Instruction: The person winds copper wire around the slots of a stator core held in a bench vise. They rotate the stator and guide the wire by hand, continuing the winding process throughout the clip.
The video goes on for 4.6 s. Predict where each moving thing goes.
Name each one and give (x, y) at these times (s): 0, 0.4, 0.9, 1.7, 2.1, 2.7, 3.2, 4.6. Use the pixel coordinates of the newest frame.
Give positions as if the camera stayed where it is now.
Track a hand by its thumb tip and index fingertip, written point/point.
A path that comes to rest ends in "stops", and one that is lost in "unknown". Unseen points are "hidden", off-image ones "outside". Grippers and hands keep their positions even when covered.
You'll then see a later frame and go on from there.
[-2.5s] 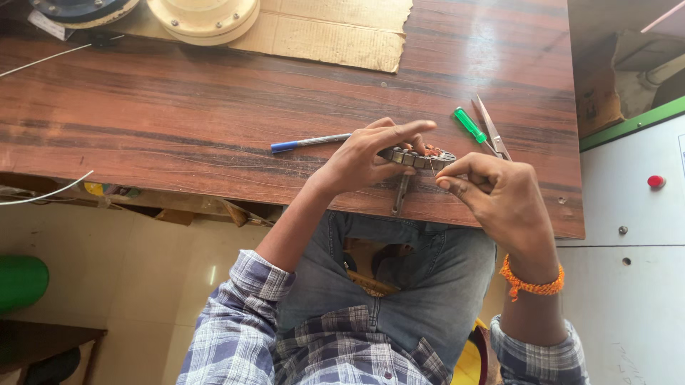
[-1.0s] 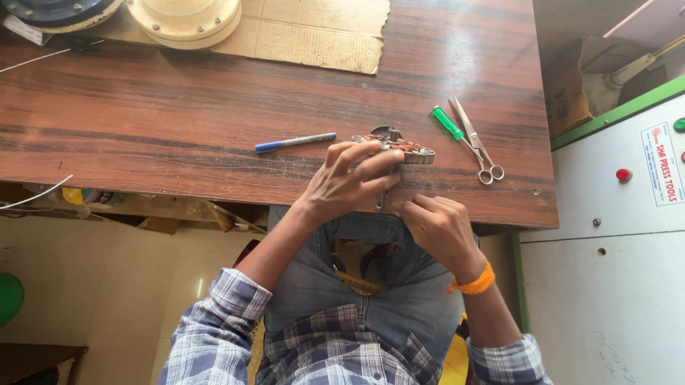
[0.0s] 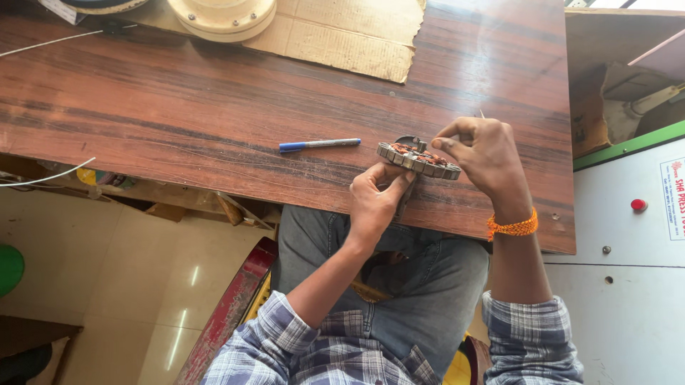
stator core with shaft and copper coils: (417, 160) (437, 168) (430, 168) (429, 168) (429, 168) (418, 162) (409, 160) (427, 167)
thin copper wire: hidden hidden (441, 176) (435, 187) (430, 187) hidden hidden (434, 185)
left hand: (410, 173)/(410, 172) (425, 187)/(440, 162) (418, 179)/(435, 154) (420, 177)/(433, 157) (418, 177)/(434, 156) (405, 202)/(403, 199) (403, 181)/(399, 187) (416, 176)/(432, 148)
right hand: (438, 142)/(440, 138) (468, 146)/(472, 145) (455, 186)/(456, 179) (440, 198)/(441, 191) (430, 206)/(425, 195) (442, 214)/(442, 208) (424, 144)/(421, 138) (444, 200)/(443, 196)

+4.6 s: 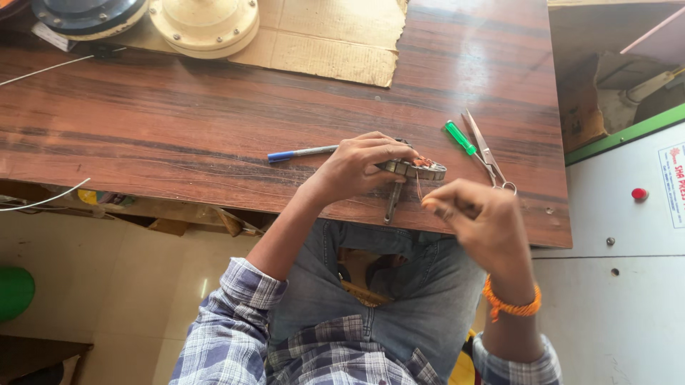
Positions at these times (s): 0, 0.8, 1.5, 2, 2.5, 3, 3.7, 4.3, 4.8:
stator core with shaft and copper coils: (412, 169) (405, 164) (397, 163) (409, 169) (413, 173) (412, 171) (395, 165) (400, 166) (413, 172)
thin copper wire: (418, 186) hidden hidden hidden (425, 184) (414, 200) (413, 175) (412, 152) hidden
left hand: (403, 179)/(416, 150) (391, 203)/(396, 197) (394, 192)/(391, 193) (393, 189)/(395, 168) (400, 185)/(425, 141) (402, 184)/(427, 154) (398, 200)/(394, 196) (399, 184)/(396, 183) (408, 182)/(427, 139)
right hand: (429, 201)/(429, 197) (415, 237)/(419, 229) (416, 146)/(415, 142) (456, 146)/(458, 143) (437, 197)/(437, 195) (415, 220)/(410, 216) (422, 182)/(426, 181) (419, 141)/(422, 140) (476, 149)/(474, 149)

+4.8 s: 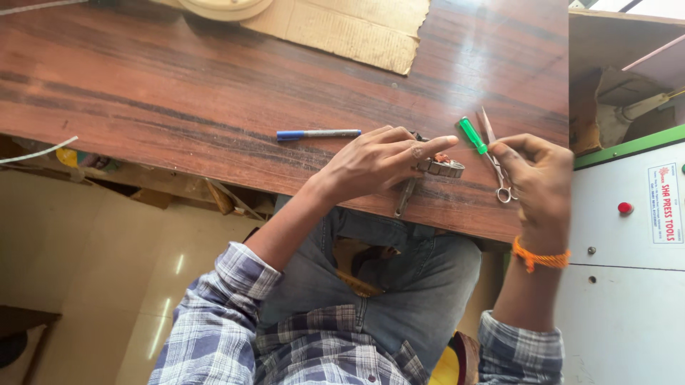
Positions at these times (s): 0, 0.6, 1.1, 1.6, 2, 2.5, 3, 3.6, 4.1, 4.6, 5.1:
stator core with shaft and copper coils: (433, 166) (431, 166) (435, 165) (412, 156) (418, 158) (429, 157) (434, 165) (431, 163) (437, 123) (438, 125) (438, 129)
thin copper wire: hidden hidden hidden hidden (423, 148) (431, 161) (442, 177) hidden hidden hidden hidden
left hand: (424, 175)/(454, 132) (415, 175)/(439, 132) (404, 182)/(437, 182) (412, 187)/(408, 184) (410, 173)/(409, 170) (423, 184)/(429, 167) (418, 176)/(443, 145) (411, 172)/(440, 132) (425, 124)/(450, 82) (422, 123)/(445, 63) (428, 126)/(448, 92)
right hand: (496, 148)/(493, 148) (433, 214)/(434, 210) (417, 226)/(415, 218) (434, 172)/(443, 173) (435, 136)/(439, 135) (463, 143)/(468, 144) (451, 187)/(453, 183) (424, 203)/(425, 199) (440, 177)/(443, 173) (448, 187)/(447, 182) (436, 189)/(438, 181)

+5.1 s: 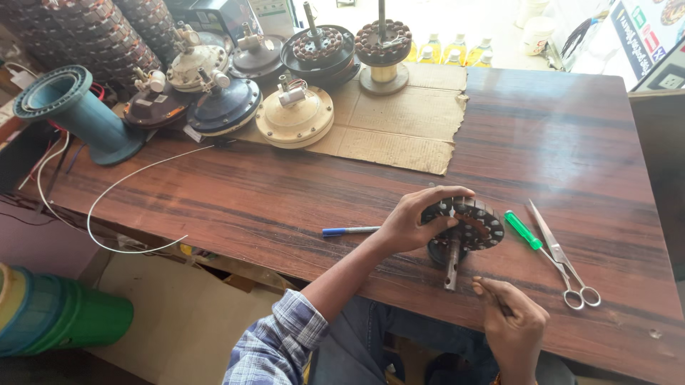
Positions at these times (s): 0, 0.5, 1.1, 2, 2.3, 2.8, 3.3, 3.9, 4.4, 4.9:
stator core with shaft and copper coils: (464, 225) (463, 226) (462, 226) (463, 226) (463, 227) (463, 227) (463, 234) (458, 257) stops
left hand: (456, 222)/(468, 191) (454, 225)/(460, 175) (458, 226)/(465, 196) (457, 225)/(465, 195) (456, 228)/(463, 197) (456, 226)/(464, 196) (456, 233)/(466, 204) (442, 261)/(458, 243) (446, 265)/(460, 243) (445, 268)/(461, 243)
right hand: (481, 287)/(482, 278) (475, 287)/(477, 284) (469, 292)/(468, 284) (466, 293)/(467, 285) (466, 294)/(466, 285) (460, 298)/(462, 290) (459, 299)/(456, 291) (451, 315)/(449, 307) (453, 336)/(454, 332) (474, 349)/(477, 336)

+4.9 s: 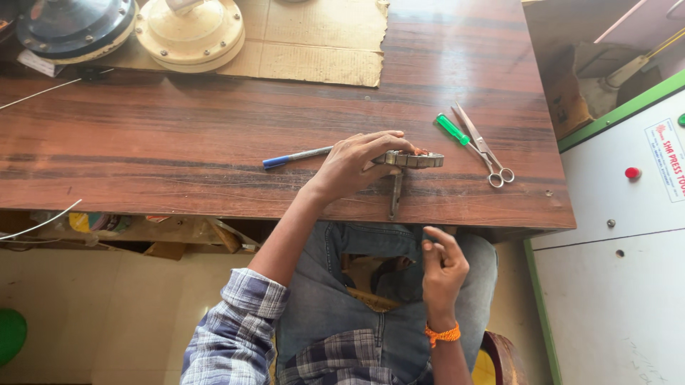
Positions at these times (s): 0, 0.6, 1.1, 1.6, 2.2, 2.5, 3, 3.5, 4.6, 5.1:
stator core with shaft and copper coils: (409, 159) (409, 160) (405, 156) (408, 124) (408, 145) (408, 161) (417, 160) (400, 157) (401, 153) (404, 158)
left hand: (397, 174)/(410, 145) (398, 174)/(411, 146) (406, 162)/(410, 92) (407, 128)/(421, 83) (401, 154)/(409, 129) (396, 168)/(405, 145) (394, 187)/(417, 181) (392, 193)/(388, 187) (397, 161)/(399, 164) (401, 169)/(394, 163)
right hand: (426, 241)/(426, 230) (418, 250)/(413, 234) (408, 249)/(406, 234) (415, 219)/(416, 202) (413, 243)/(410, 227) (393, 251)/(387, 233) (401, 254)/(394, 235) (452, 229)/(454, 215) (428, 119)/(432, 117) (480, 127)/(479, 127)

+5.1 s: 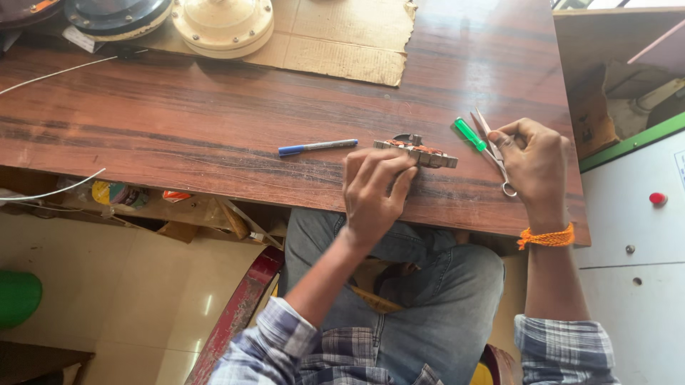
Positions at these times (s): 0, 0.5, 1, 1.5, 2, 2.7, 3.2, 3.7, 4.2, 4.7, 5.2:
stator core with shaft and copper coils: (417, 154) (422, 158) (422, 158) (415, 153) (411, 154) (416, 156) (421, 157) (420, 154) (398, 151) (414, 153) (433, 159)
thin copper wire: hidden (444, 169) (434, 158) (425, 150) (417, 142) hidden hidden hidden hidden hidden hidden
left hand: (413, 165)/(407, 157) (414, 170)/(440, 116) (408, 168)/(433, 137) (411, 201)/(411, 191) (406, 172)/(408, 171) (413, 172)/(431, 109) (416, 169)/(430, 118) (409, 191)/(415, 183) (407, 173)/(406, 175) (406, 164)/(406, 165) (423, 175)/(436, 137)
right hand: (498, 132)/(497, 132) (465, 182)/(461, 175) (430, 213)/(420, 203) (443, 203)/(444, 197) (425, 130)/(426, 125) (451, 161)/(450, 158) (427, 195)/(425, 188) (435, 211)/(432, 202) (415, 140)/(415, 135) (437, 141)/(437, 138) (480, 151)/(478, 149)

